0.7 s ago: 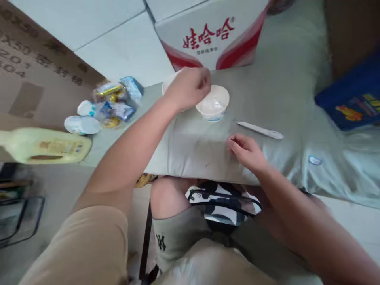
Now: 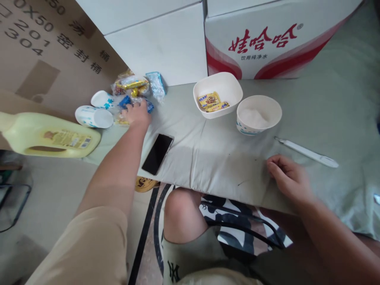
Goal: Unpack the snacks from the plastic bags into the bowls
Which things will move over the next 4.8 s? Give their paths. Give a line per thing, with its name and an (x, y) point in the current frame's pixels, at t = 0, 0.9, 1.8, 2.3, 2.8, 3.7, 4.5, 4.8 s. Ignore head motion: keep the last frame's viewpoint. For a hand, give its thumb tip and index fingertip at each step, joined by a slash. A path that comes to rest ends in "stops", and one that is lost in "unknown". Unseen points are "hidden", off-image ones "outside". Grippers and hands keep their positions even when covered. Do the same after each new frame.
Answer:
blue snack packet: (135, 102) (288, 166) (251, 138) (254, 136) (258, 153) (251, 152) (260, 152) (259, 155)
clear plastic wrap: (138, 101) (294, 166) (251, 141) (264, 137) (267, 155) (255, 147) (278, 156) (266, 171)
white utility knife: (308, 153) (308, 153) (306, 142) (264, 150) (286, 149) (289, 153) stops
left hand: (151, 112)/(145, 103) (270, 153)/(268, 149) (247, 145)/(235, 130) (258, 146)/(235, 122) (261, 156)/(245, 143) (220, 134)/(215, 130) (245, 157)/(242, 160) (246, 155)/(243, 157)
right hand: (266, 163)/(267, 170) (293, 171)/(274, 150) (310, 153)/(304, 149) (270, 157)/(260, 165) (289, 155)/(286, 145) (282, 161)/(284, 158) (308, 157)/(302, 151) (292, 167)/(286, 164)

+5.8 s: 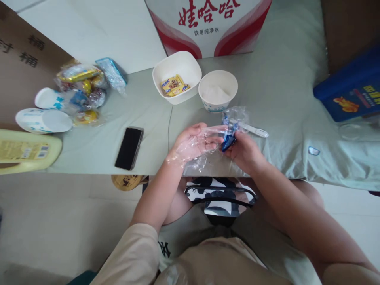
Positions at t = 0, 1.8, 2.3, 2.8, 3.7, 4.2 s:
blue snack packet: (229, 136) (189, 75) (192, 72) stops
clear plastic wrap: (203, 150) (194, 151) (181, 150) (200, 168) (231, 131) (229, 130)
left hand: (204, 125)/(201, 135) (193, 123)/(187, 134) (184, 123)/(179, 132) (191, 130)/(187, 138) (194, 104)/(211, 114) (197, 112)/(194, 123)
right hand: (232, 130)/(226, 131) (196, 75)/(197, 73) (185, 67)/(187, 73) (216, 158)/(222, 139) (294, 111)/(280, 132) (267, 116)/(264, 123)

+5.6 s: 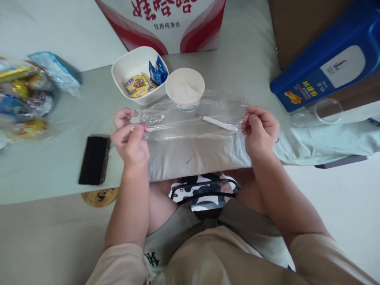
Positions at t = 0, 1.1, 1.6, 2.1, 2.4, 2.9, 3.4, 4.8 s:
clear plastic wrap: (195, 120) (189, 136) (192, 132) (197, 160) (186, 156) (193, 139) (194, 134) (190, 142)
left hand: (141, 123)/(145, 132) (154, 120)/(152, 115) (161, 125)/(155, 112) (180, 145)/(185, 130) (173, 138)/(179, 125) (193, 140)/(196, 137) (188, 136)/(188, 126) (180, 139)/(169, 112)
right hand: (250, 113)/(244, 109) (225, 125)/(227, 112) (227, 123)/(230, 118) (216, 136)/(206, 131) (204, 173)/(203, 175) (201, 139)/(204, 140) (203, 140)/(196, 122) (203, 139)/(205, 120)

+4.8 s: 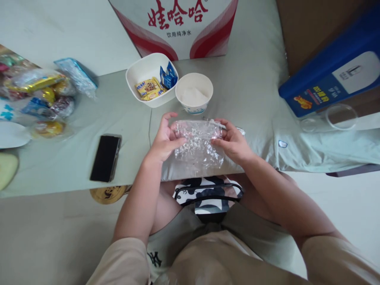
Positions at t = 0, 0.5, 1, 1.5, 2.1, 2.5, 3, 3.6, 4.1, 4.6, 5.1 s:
clear plastic wrap: (198, 144) (201, 144) (203, 147) (202, 138) (205, 131) (206, 137) (204, 130) (202, 130) (207, 131) (205, 129) (208, 136)
left hand: (188, 140)/(178, 115) (193, 139)/(193, 130) (191, 137)/(190, 130) (195, 141)/(190, 131) (209, 142)/(205, 133) (206, 138)/(206, 135) (202, 142)/(200, 124) (199, 133)/(198, 140) (206, 141)/(202, 148) (203, 142)/(202, 143) (201, 148)/(202, 150)
right hand: (210, 141)/(212, 122) (210, 137)/(209, 141) (217, 136)/(215, 137) (211, 140)/(215, 126) (210, 143)/(216, 143) (210, 140)/(212, 142) (213, 143)/(214, 146) (210, 146)/(208, 128) (205, 146)/(204, 136) (208, 146)/(209, 128) (204, 151)/(202, 134)

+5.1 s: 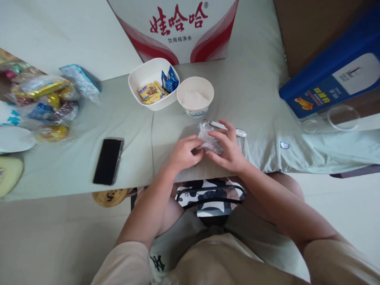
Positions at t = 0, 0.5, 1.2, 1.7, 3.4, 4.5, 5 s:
clear plastic wrap: (210, 138) (206, 137) (205, 135) (207, 146) (203, 93) hidden hidden
golden snack in clear plastic wrap: (53, 133) (53, 133) (53, 133) (53, 133) hidden (57, 134) (52, 144)
left hand: (203, 150)/(204, 152) (203, 147)/(201, 149) (204, 139)/(194, 151) (205, 146)/(203, 136) (204, 91)/(202, 93) (80, 131)/(60, 134) (61, 146)/(54, 145)
right hand: (206, 154)/(203, 136) (204, 156)/(202, 149) (208, 145)/(208, 143) (209, 148)/(207, 130) (211, 141)/(205, 142) (206, 146)/(208, 147) (208, 149)/(207, 150)

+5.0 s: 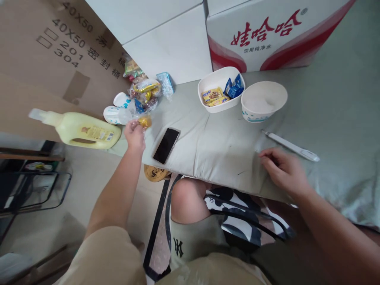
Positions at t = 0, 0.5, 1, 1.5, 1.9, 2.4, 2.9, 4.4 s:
golden snack in clear plastic wrap: (141, 122) (267, 147) (283, 150) (266, 141) (266, 145) (269, 144) (258, 143) (278, 151)
left hand: (146, 124)/(143, 123) (254, 161)/(261, 162) (251, 144)/(251, 135) (271, 158)/(267, 135) (271, 156)/(268, 142) (264, 147)/(266, 141) (257, 140)/(258, 137) (272, 175)/(279, 146)
right hand: (261, 159)/(257, 159) (275, 142)/(268, 140) (289, 137)/(282, 138) (261, 138)/(266, 134) (260, 151)/(279, 133) (262, 151)/(265, 137) (263, 161)/(260, 139) (305, 133)/(270, 136)

